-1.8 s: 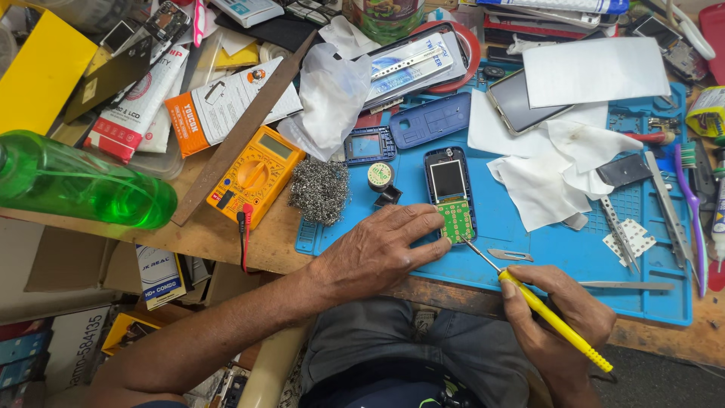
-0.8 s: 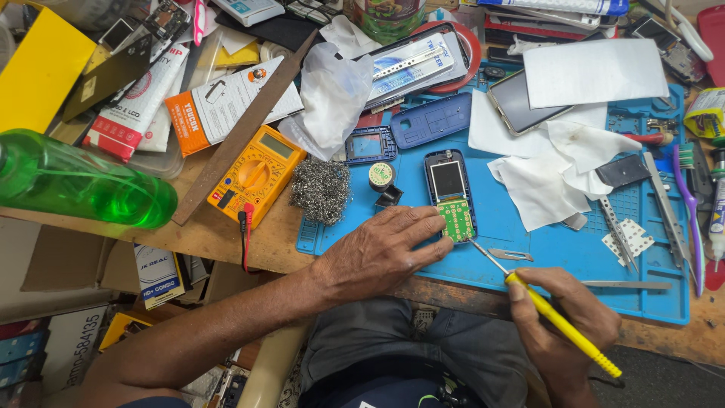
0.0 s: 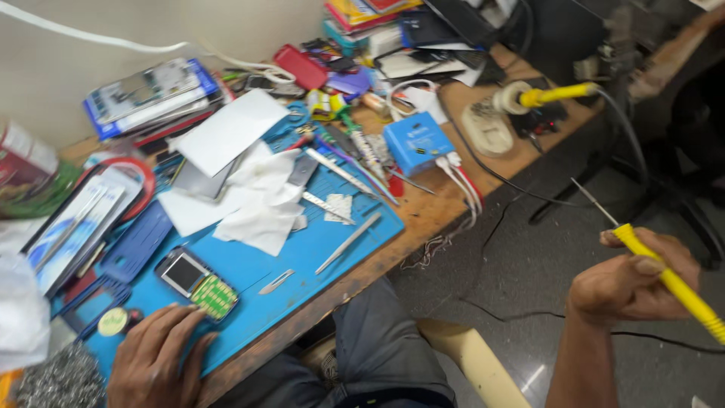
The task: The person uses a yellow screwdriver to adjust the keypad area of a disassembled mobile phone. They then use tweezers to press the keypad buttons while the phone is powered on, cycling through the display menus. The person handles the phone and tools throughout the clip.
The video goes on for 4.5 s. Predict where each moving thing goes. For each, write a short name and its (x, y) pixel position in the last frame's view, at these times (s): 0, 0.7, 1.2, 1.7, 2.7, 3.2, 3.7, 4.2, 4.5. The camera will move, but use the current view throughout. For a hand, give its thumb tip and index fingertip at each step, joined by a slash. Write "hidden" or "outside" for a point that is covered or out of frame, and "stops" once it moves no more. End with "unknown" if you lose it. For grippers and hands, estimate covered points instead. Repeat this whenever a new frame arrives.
yellow-handled screwdriver-like tool: (660, 270) (625, 139) hidden hidden hidden hidden hidden hidden hidden
blue phone with exposed green keypad board: (197, 283) (197, 283) (197, 283) (197, 283) (197, 283) (197, 283) (208, 287) (211, 285) (215, 284)
small scalpel blade: (275, 282) (275, 282) (275, 282) (275, 282) (289, 287) (254, 296) (245, 303) (247, 305) (251, 303)
left hand: (210, 335)/(199, 313) (196, 343)/(182, 319) (229, 334)/(211, 306) (238, 325)/(222, 299) (240, 334)/(238, 324) (247, 342)/(246, 321) (247, 345)/(251, 313) stops
right hand: (671, 250)/(668, 233) (612, 123)/(607, 124) (567, 104)/(563, 100) unknown

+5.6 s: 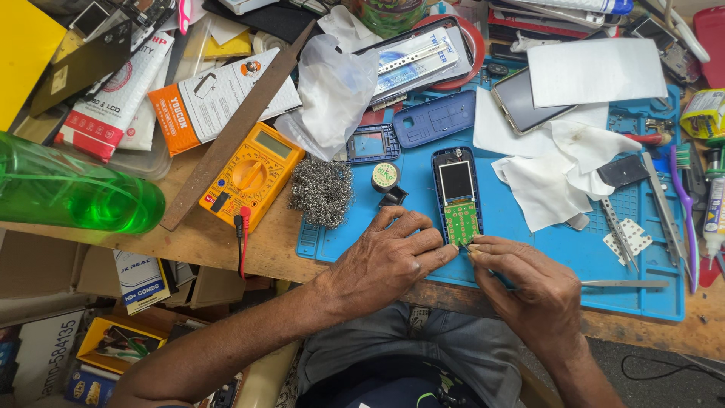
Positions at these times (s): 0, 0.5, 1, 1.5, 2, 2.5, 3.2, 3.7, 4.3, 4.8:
blue phone with exposed green keypad board: (458, 197) (463, 199) (467, 198) (465, 199) (466, 199) (498, 211) (509, 207) (394, 191) (517, 123) (522, 137)
small scalpel blade: (468, 247) (475, 248) (480, 247) (501, 236) (546, 247) stops
black phone battery: (622, 171) (622, 171) (622, 171) (622, 171) (622, 171) (622, 171) (622, 171) (628, 177) (684, 147) (514, 155)
left hand: (430, 269)/(455, 248) (433, 268)/(461, 248) (435, 267)/(465, 248) (434, 252)/(453, 235) (430, 232)/(444, 181) (498, 250)/(488, 194) (502, 228)/(474, 159) (368, 174)/(410, 153) (496, 91)/(548, 94) (498, 109)/(541, 123)
right hand: (475, 265)/(477, 256) (483, 264)/(483, 254) (491, 258)/(489, 251) (510, 247)/(512, 230) (454, 252)/(492, 196) (491, 264)/(550, 228) (516, 256)/(522, 224) (635, 195)/(648, 172) (705, 158)/outside (545, 154)/(545, 130)

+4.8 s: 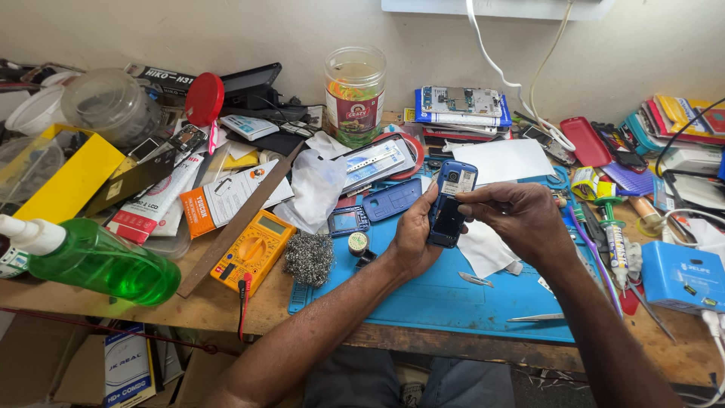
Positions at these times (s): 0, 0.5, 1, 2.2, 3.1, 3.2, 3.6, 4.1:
blue phone with exposed green keypad board: (451, 203) (445, 203) (447, 189) (451, 199) (440, 192) (441, 195) (454, 197) (452, 203)
long metal tweezers: (574, 248) (574, 248) (574, 248) (574, 248) (565, 246) (568, 250) (666, 246) (582, 227)
left hand: (430, 185)/(462, 192) (426, 185)/(452, 191) (407, 184)/(436, 165) (452, 216)/(453, 203) (443, 209)/(442, 195) (443, 212)/(443, 197) (452, 215)/(453, 197) (454, 221)/(452, 202)
right hand: (463, 211)/(460, 195) (454, 215)/(452, 199) (440, 233)/(452, 199) (559, 264)/(562, 232) (583, 285)/(587, 265) (588, 287)/(588, 261) (637, 255)/(651, 229) (537, 223)/(533, 217)

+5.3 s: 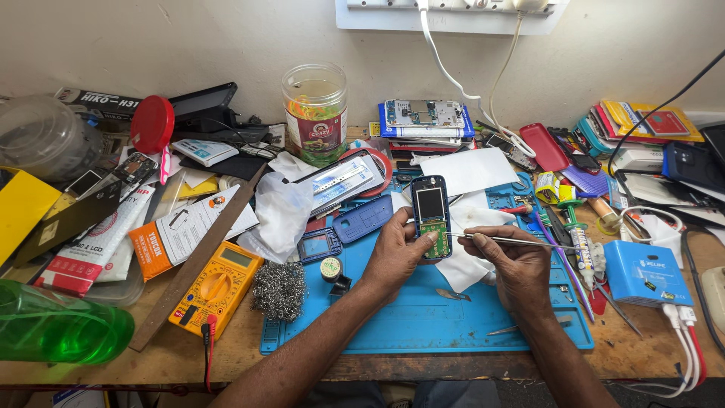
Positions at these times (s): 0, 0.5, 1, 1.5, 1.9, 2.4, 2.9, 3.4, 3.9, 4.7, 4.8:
left hand: (435, 233)/(431, 216) (436, 235)/(430, 217) (436, 237)/(429, 220) (434, 236)/(432, 226) stops

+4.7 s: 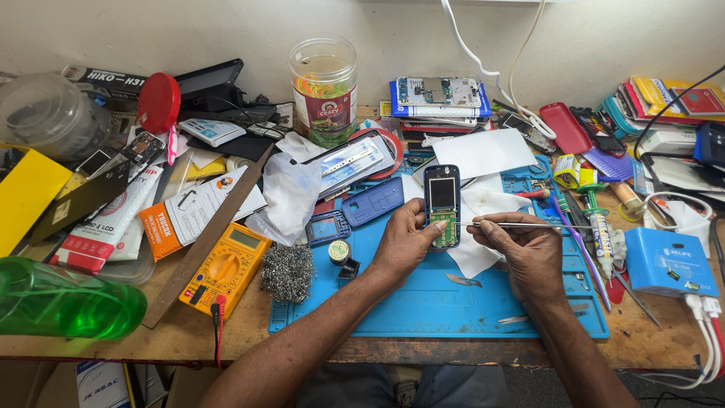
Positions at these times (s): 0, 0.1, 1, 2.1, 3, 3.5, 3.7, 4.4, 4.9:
blue phone with exposed green keypad board: (443, 207) (443, 205) (446, 203) (452, 169) (431, 171) stops
long metal tweezers: (524, 226) (526, 223) (550, 216) (553, 175) (522, 196) (511, 205) stops
left hand: (444, 222)/(441, 213) (445, 220)/(443, 211) (448, 218)/(448, 206) (403, 154)/(452, 157) (377, 162)/(434, 162) (379, 164)/(431, 161) stops
right hand: (487, 226)/(483, 219) (487, 224)/(482, 218) (518, 212)/(514, 207) (516, 180)/(511, 166) (481, 208)/(473, 199) (468, 216)/(462, 204) stops

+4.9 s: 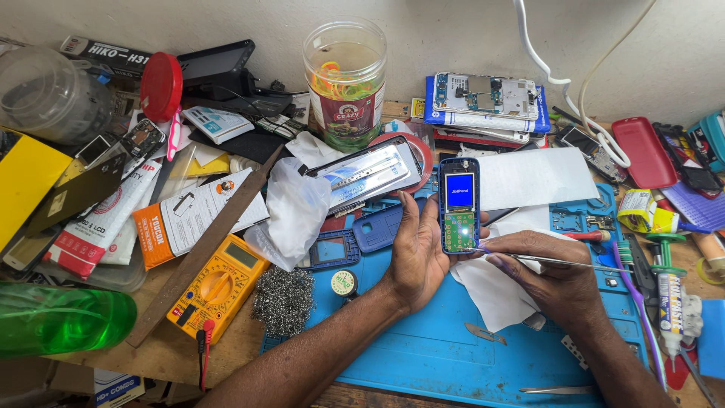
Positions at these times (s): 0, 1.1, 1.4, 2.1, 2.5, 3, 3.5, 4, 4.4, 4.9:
long metal tweezers: (551, 261) (568, 241) (573, 239) (579, 244) (573, 246) (567, 255) (567, 254) (571, 251) stops
right hand: (495, 262)/(489, 246) (529, 240)/(527, 223) (532, 237)/(528, 219) (527, 239)/(523, 221) (521, 241)/(518, 224) (510, 247)/(507, 231) (508, 246)/(506, 230) (517, 240)/(517, 226) stops

